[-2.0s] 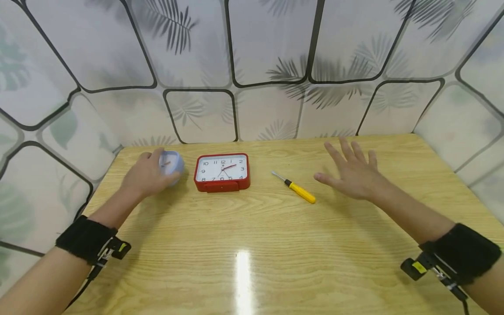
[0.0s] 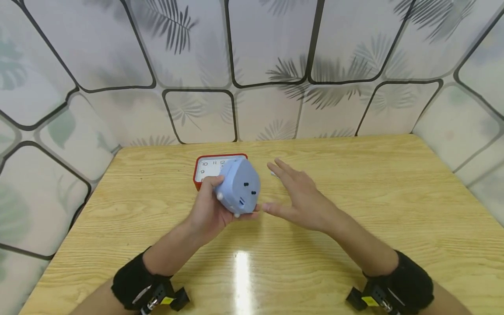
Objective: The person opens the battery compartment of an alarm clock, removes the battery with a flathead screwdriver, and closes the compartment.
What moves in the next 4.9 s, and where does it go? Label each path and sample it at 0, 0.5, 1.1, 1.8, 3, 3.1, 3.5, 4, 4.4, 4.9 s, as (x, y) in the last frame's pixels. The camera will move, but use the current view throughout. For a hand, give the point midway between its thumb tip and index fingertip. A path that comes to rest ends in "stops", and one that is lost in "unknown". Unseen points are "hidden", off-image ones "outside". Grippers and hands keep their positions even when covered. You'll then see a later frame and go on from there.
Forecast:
light blue alarm clock: (239, 186) (250, 199) (256, 202) (257, 220) (258, 231) stops
light blue battery cover: (244, 199) (256, 210) (258, 212) (257, 227) (261, 237) (261, 236) (257, 238) (257, 238) (254, 238) (253, 238)
left hand: (234, 174) (245, 185) (248, 195) (253, 213) (251, 223) stops
right hand: (265, 184) (256, 201) (261, 203) (259, 217) (260, 227) (260, 227) (258, 236) (259, 242) stops

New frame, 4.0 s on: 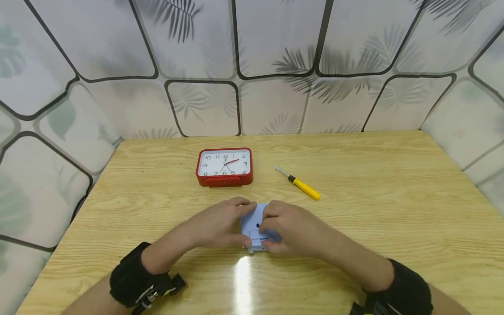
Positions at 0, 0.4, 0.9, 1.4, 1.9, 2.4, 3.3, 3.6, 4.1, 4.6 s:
light blue battery cover: (261, 235) (257, 235) (257, 235) (256, 234) (256, 232) (270, 221) (293, 203) (294, 202) (300, 205) (300, 205)
right hand: (263, 239) (264, 240) (265, 239) (265, 237) (265, 235) (277, 213) (302, 204) (301, 207) (311, 194) (309, 187)

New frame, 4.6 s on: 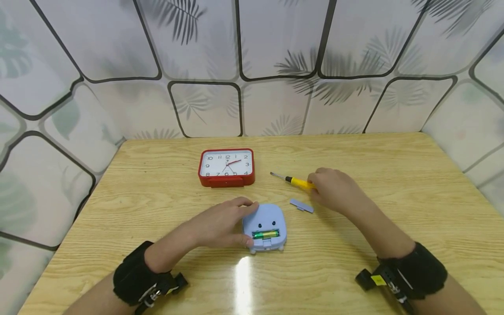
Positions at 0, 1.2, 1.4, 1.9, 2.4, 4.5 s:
yellow-handled flathead screwdriver: (298, 182) (292, 185) (290, 182) (292, 183) (291, 199) (304, 203)
right hand: (311, 188) (291, 178) (288, 176) (299, 165) (291, 181) (308, 200)

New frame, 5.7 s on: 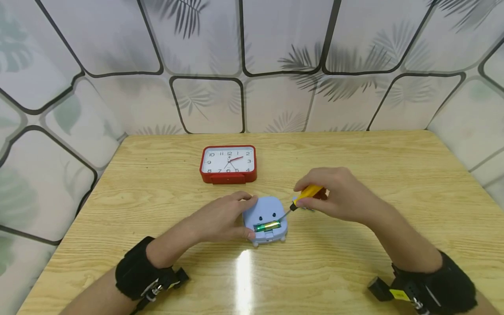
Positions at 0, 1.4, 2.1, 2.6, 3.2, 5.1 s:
yellow-handled flathead screwdriver: (300, 200) (307, 206) (308, 207) (308, 207) (307, 206) (310, 201)
right hand: (298, 199) (304, 211) (306, 212) (305, 212) (304, 210) (308, 204)

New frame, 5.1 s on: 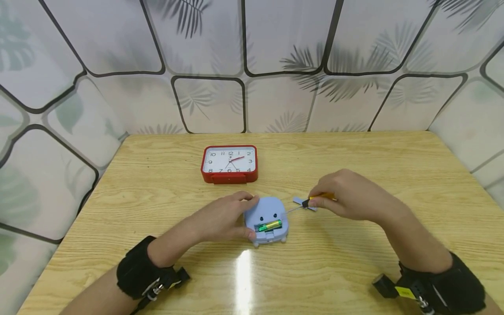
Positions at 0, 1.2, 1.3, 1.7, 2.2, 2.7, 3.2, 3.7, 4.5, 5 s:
yellow-handled flathead screwdriver: (312, 201) (320, 182) (321, 184) (322, 191) (323, 195) stops
green and gold battery: (269, 226) (269, 226) (269, 226) (269, 226) (269, 226) (269, 226) (269, 226) (270, 226) (275, 225) (289, 207)
right hand: (309, 204) (322, 182) (323, 183) (323, 193) (322, 197) (315, 192) (284, 220) (280, 229) (282, 225) (297, 206)

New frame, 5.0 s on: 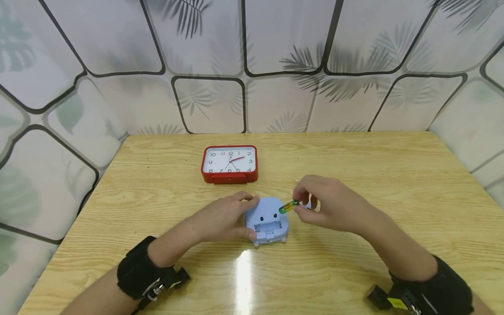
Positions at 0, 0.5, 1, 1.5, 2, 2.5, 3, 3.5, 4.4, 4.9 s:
light blue battery cover: (306, 205) (306, 205) (306, 205) (306, 205) (306, 205) (306, 205) (298, 202) (300, 206) (272, 228) (269, 231)
green and gold battery: (289, 207) (314, 181) (329, 181) (333, 186) stops
right hand: (297, 206) (319, 181) (331, 179) (335, 184) (336, 182) (312, 196) (304, 210) (308, 210) (285, 231) (280, 233)

